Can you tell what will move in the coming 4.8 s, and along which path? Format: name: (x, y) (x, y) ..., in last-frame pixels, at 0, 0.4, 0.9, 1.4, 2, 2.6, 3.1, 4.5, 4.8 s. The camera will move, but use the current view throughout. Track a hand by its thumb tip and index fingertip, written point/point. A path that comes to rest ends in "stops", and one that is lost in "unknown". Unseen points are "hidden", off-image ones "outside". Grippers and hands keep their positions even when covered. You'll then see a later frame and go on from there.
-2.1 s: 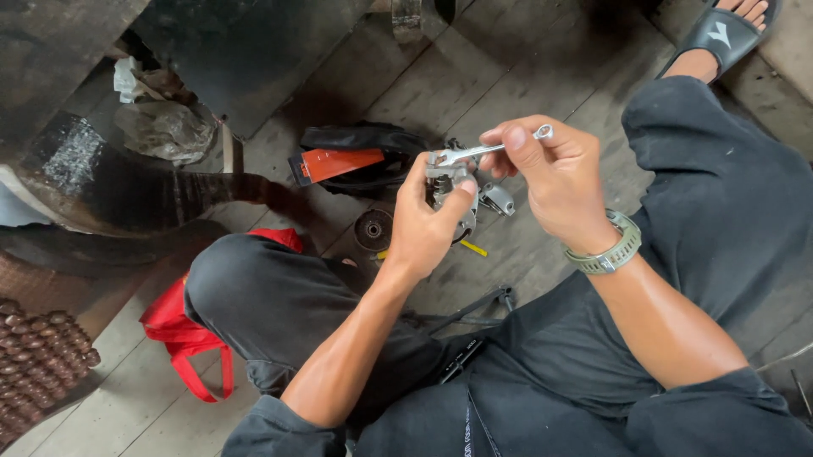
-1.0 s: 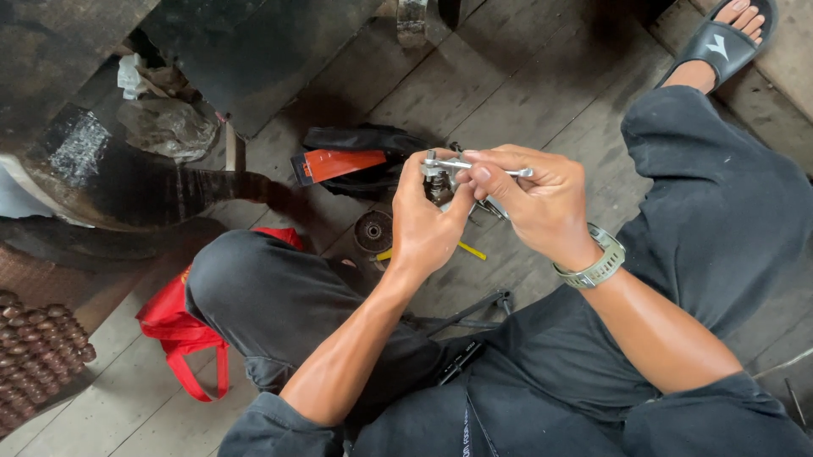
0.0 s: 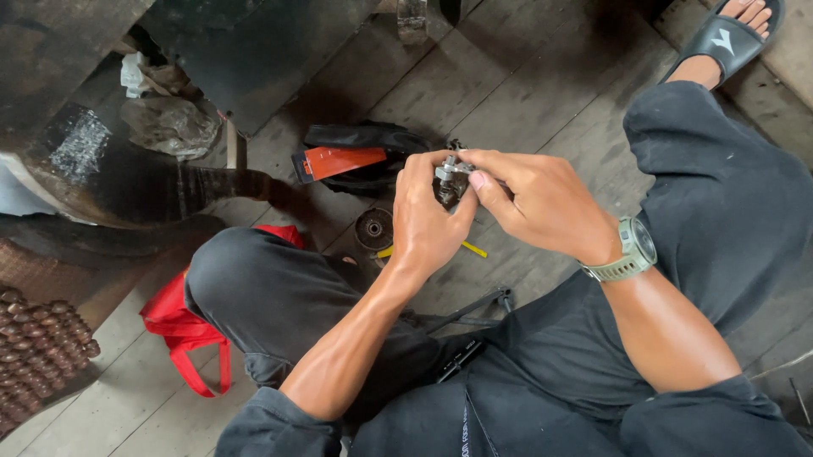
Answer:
silver combination wrench: (467, 166) (466, 171) (487, 174) (493, 157) (492, 141) (510, 127) (498, 155) (503, 130) (505, 142)
left hand: (472, 182)/(455, 157) (477, 187)/(452, 157) (484, 193)/(466, 159) (457, 172)/(473, 155) (437, 163)/(469, 160) (425, 162)/(462, 163) (436, 161)/(471, 152) (438, 163)/(479, 161) (444, 158)/(484, 155)
right hand: (480, 170)/(468, 154) (474, 175)/(464, 162) (486, 173)/(474, 155) (500, 151)/(493, 147) (502, 135)/(485, 134) (522, 118)/(502, 122) (493, 152)/(485, 145) (511, 121)/(489, 127) (506, 137)/(490, 135)

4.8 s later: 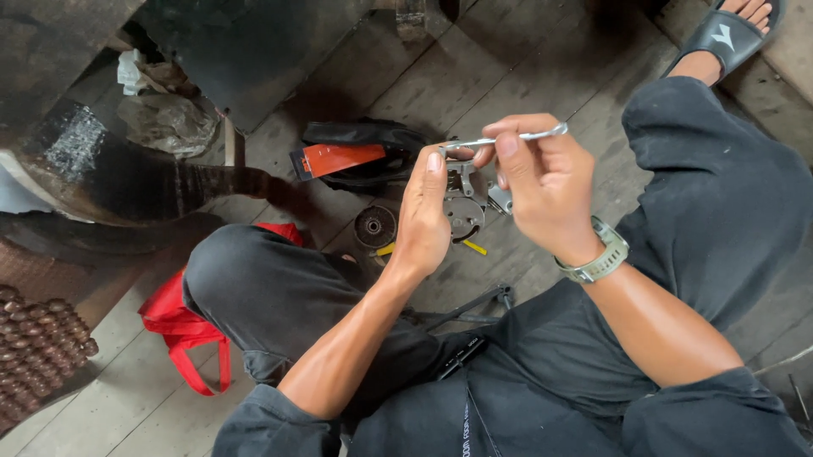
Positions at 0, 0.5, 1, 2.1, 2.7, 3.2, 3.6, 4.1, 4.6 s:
silver combination wrench: (503, 138) (483, 167) (496, 136) (482, 165) (497, 134) (500, 145) (483, 170) (491, 136) (502, 140)
left hand: (441, 155)/(482, 152) (435, 159)/(471, 152) (440, 158)/(477, 153) (435, 159)/(465, 149) stops
right hand: (504, 133)/(488, 131) (470, 162)/(458, 151) (504, 128)/(479, 133) (470, 161)/(457, 153) (499, 124)/(479, 130) (494, 137)/(477, 138) (463, 164)/(459, 152) (497, 127)/(472, 134) (500, 128)/(479, 133)

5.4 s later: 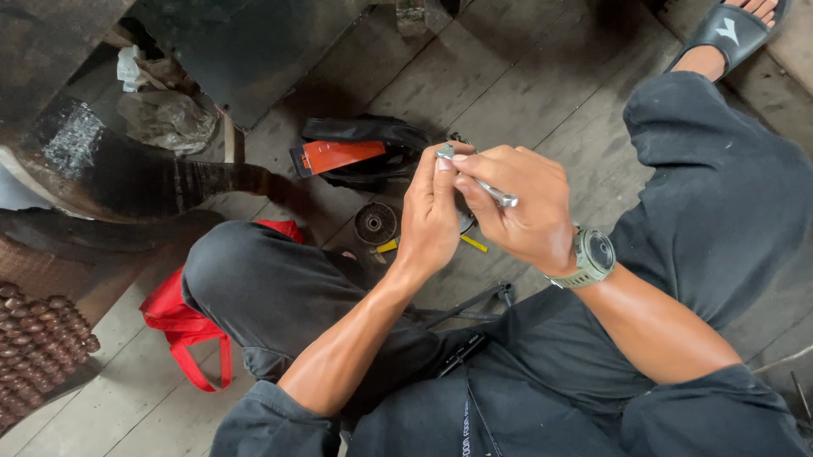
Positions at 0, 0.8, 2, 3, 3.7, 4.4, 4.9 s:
silver combination wrench: (479, 182) (484, 174) (487, 174) (490, 169) (492, 162) (503, 133) (519, 122)
small metal carburetor part: (459, 187) (459, 182) (464, 184) (467, 180) (466, 174) stops
right hand: (459, 176)/(452, 161) (471, 169)/(460, 157) (472, 167)/(461, 153) (470, 161)/(463, 151) (481, 153)/(466, 148) (504, 122)/(479, 133) (516, 109)/(492, 121)

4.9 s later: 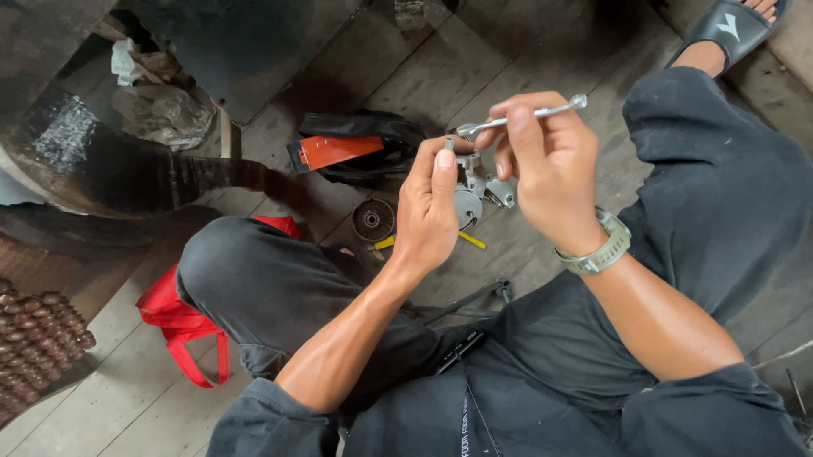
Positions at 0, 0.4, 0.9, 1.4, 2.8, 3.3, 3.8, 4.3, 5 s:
silver combination wrench: (522, 117) (501, 152) (494, 161) (505, 121) (505, 141) (499, 151) (498, 156) (506, 139) (502, 145)
right hand: (520, 103)/(495, 115) (486, 141)/(474, 139) (474, 153)/(464, 145) (510, 107)/(487, 118) (496, 132)/(475, 132) (480, 140)/(466, 137) (480, 147)/(466, 143) (498, 131)/(476, 136) (492, 137)/(477, 136)

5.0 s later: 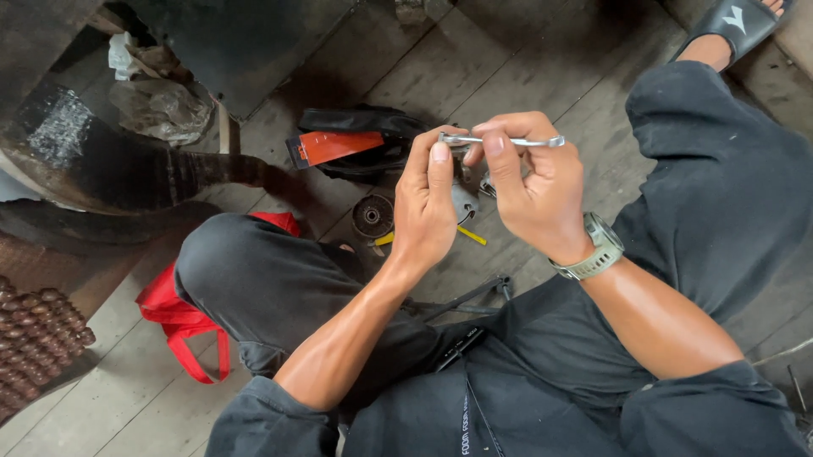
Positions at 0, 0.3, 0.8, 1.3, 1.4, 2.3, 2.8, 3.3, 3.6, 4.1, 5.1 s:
silver combination wrench: (502, 141) (500, 148) (500, 133) (503, 121) (507, 120) (496, 154) (500, 137) (500, 122) stops
right hand: (491, 133)/(476, 132) (482, 138)/(468, 135) (495, 122)/(473, 130) (507, 104)/(483, 117) (509, 103)/(486, 118) (480, 143)/(468, 141) (492, 128)/(473, 133) (504, 105)/(479, 117) (512, 103)/(486, 118) (501, 113)/(481, 122) (504, 107)/(479, 124)

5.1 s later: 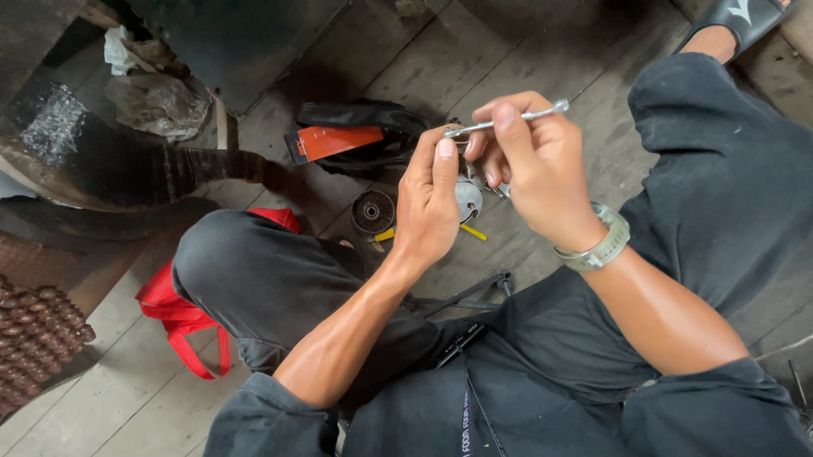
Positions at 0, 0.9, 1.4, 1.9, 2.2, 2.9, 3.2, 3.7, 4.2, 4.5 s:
silver combination wrench: (506, 121) (519, 117) (502, 143) (490, 158) (506, 128) (509, 119) (512, 119) (509, 130) (499, 152) (494, 159)
right hand: (506, 104)/(481, 121) (524, 99)/(494, 116) (486, 128)/(471, 129) (470, 145)/(459, 142) (501, 114)/(475, 127) (513, 98)/(484, 117) (517, 97)/(488, 116) (507, 114)/(483, 124) (481, 140)/(465, 141) (473, 143)/(458, 141)

